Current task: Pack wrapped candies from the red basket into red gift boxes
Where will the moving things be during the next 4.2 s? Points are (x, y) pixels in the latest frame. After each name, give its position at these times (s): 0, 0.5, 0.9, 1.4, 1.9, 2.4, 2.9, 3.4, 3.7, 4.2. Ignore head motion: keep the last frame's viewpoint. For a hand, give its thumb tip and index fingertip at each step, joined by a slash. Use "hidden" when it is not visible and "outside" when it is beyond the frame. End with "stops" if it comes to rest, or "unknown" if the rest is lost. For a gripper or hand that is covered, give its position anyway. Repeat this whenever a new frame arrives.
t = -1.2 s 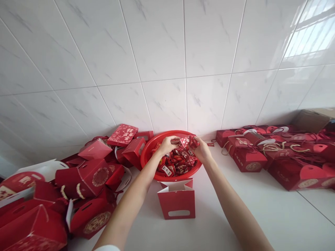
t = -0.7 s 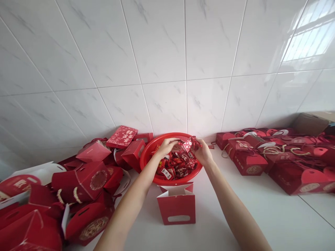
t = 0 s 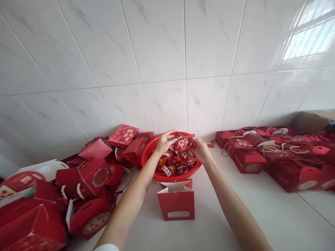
red gift box with oval window: (176, 202) (176, 202) (180, 199) (181, 198) (181, 198) (181, 197) (181, 195) (173, 186) (180, 176) (180, 177)
bunch of red wrapped candies: (187, 143) (196, 147) (194, 165) (183, 172) (182, 170) (181, 166) hidden hidden hidden hidden
left hand: (180, 139)/(177, 131) (171, 184)/(174, 187) (175, 187)/(178, 173) (177, 195)/(176, 171) (177, 194)/(179, 172) (177, 194)/(178, 171) (175, 184)/(175, 164) (167, 164)/(167, 150) (168, 155)/(164, 138) (167, 157)/(167, 155)
right hand: (192, 138)/(193, 139) (202, 139)/(201, 138) (195, 163)/(193, 158) (181, 173)/(178, 168) (181, 176)/(175, 173) (182, 169)/(175, 165) (186, 169)/(179, 164) (183, 165)/(180, 148) (182, 155)/(176, 149) (188, 145)/(183, 153)

